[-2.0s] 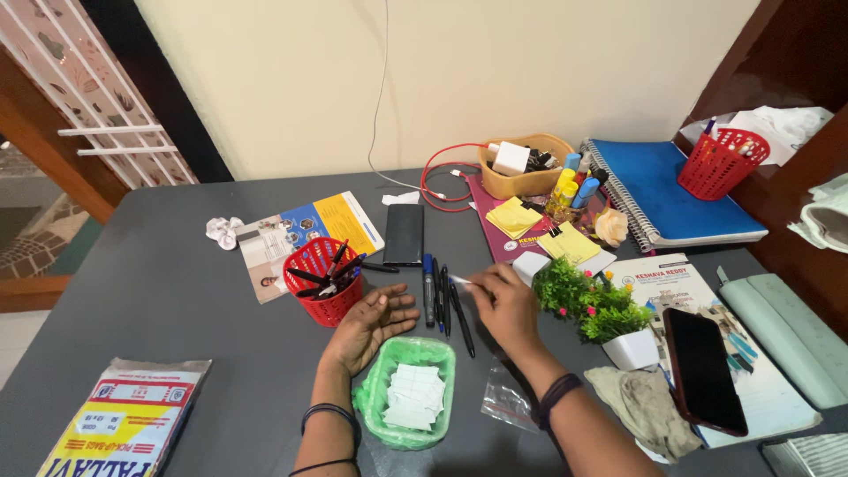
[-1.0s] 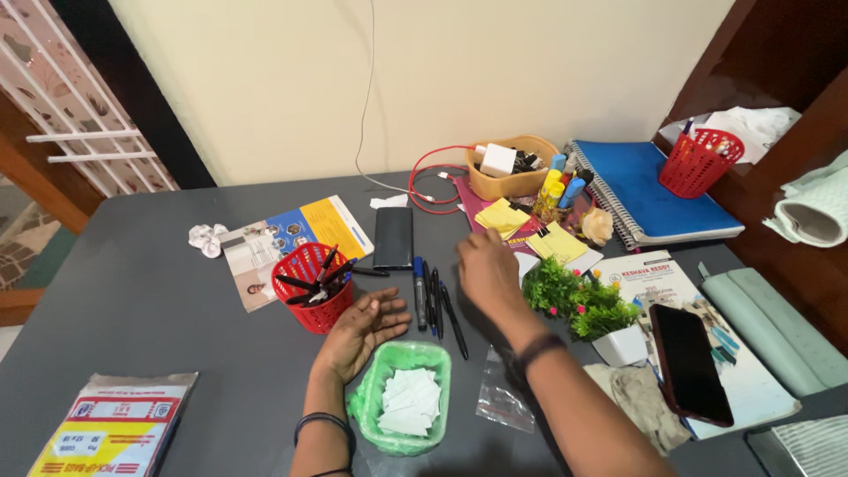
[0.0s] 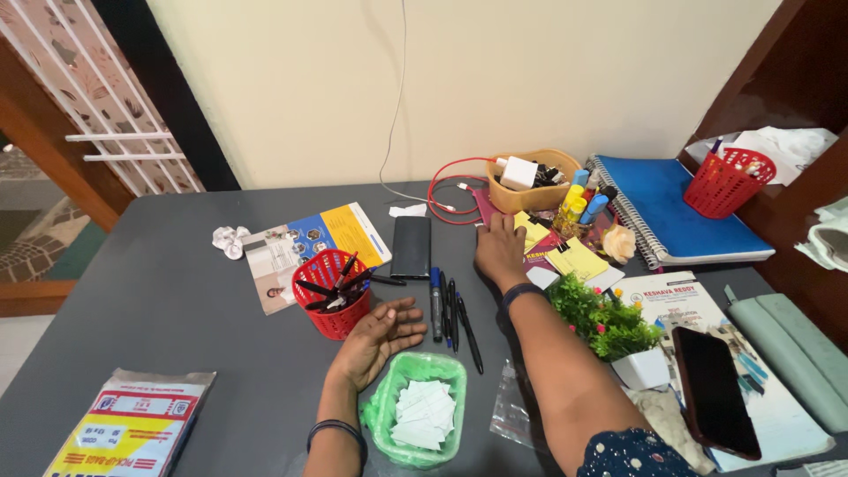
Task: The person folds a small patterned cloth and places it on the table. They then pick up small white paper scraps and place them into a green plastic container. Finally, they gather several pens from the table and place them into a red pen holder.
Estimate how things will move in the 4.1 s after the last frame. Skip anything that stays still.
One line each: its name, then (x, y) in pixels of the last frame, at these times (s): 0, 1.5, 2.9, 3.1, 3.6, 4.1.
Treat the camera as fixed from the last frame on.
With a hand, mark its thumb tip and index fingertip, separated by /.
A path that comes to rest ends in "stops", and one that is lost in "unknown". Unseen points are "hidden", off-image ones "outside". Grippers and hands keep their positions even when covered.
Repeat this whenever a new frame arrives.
white paper scrap: (408, 211) (408, 211) (396, 212) (402, 209) (464, 265) (498, 318)
dark rectangular power bank: (411, 246) (411, 246) (411, 246) (411, 246) (414, 271) (417, 277)
blue-capped marker: (436, 303) (436, 303) (436, 303) (436, 303) (436, 317) (438, 324)
black pen: (453, 315) (453, 315) (453, 315) (453, 315) (452, 323) (479, 329)
black pen: (470, 334) (470, 334) hidden hidden (470, 334) (493, 365)
right hand: (484, 239)/(482, 233) (439, 426)/(418, 431) (385, 231)/(388, 218) (386, 231)/(407, 212) (464, 292)/(471, 267) (500, 326)/(508, 307)

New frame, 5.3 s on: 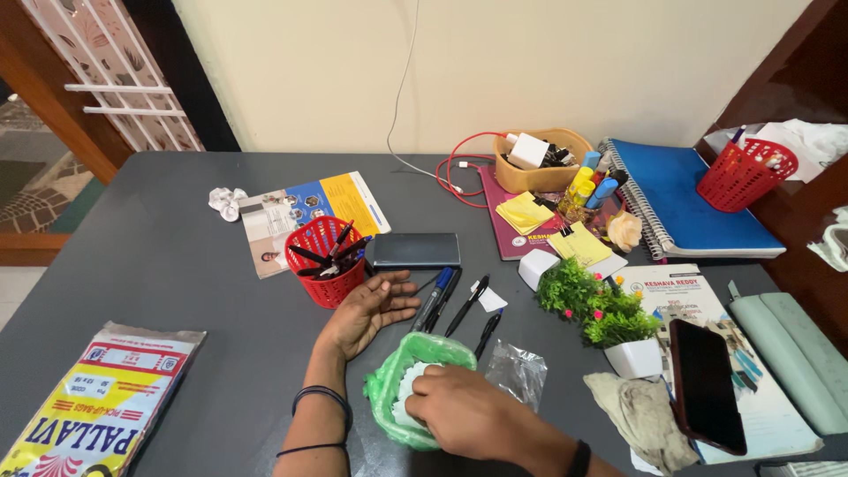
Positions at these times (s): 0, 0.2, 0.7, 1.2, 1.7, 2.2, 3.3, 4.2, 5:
white paper scrap: (490, 299) (490, 299) (486, 299) (483, 298) (488, 290) (503, 369) (497, 376) hidden hidden
clear plastic zip bag: (515, 376) (515, 376) (515, 376) (515, 376) (515, 376) (515, 376) (515, 376) (512, 392) (424, 393)
left hand: (388, 282)/(407, 276) (389, 281)/(408, 276) (388, 282)/(407, 276) (386, 283)/(405, 278) (386, 280)/(405, 276) (386, 283)/(405, 277) (385, 300)/(391, 289) (374, 307)/(383, 296) (374, 306)/(384, 294)
right hand: (429, 422)/(426, 420) (427, 418)/(426, 412) (445, 326)/(453, 318) (489, 297)/(496, 294) (495, 296)/(502, 292) (481, 323)/(491, 318) (508, 363)/(503, 350) (506, 358)/(519, 336) (441, 389)/(455, 346)

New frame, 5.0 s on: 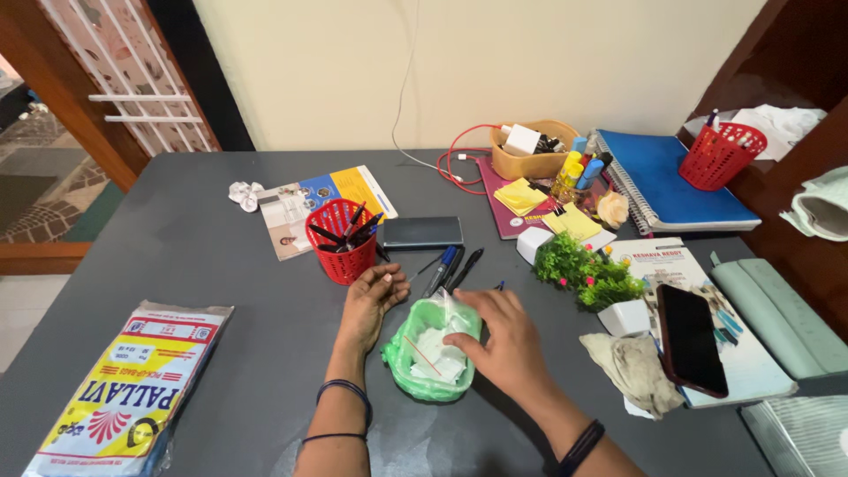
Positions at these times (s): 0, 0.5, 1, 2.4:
black pen: (498, 288) (498, 288) (485, 307) hidden
right hand: (454, 336)/(465, 298) (422, 402)/(431, 370) (496, 311)/(482, 297) (439, 259)/(442, 252)

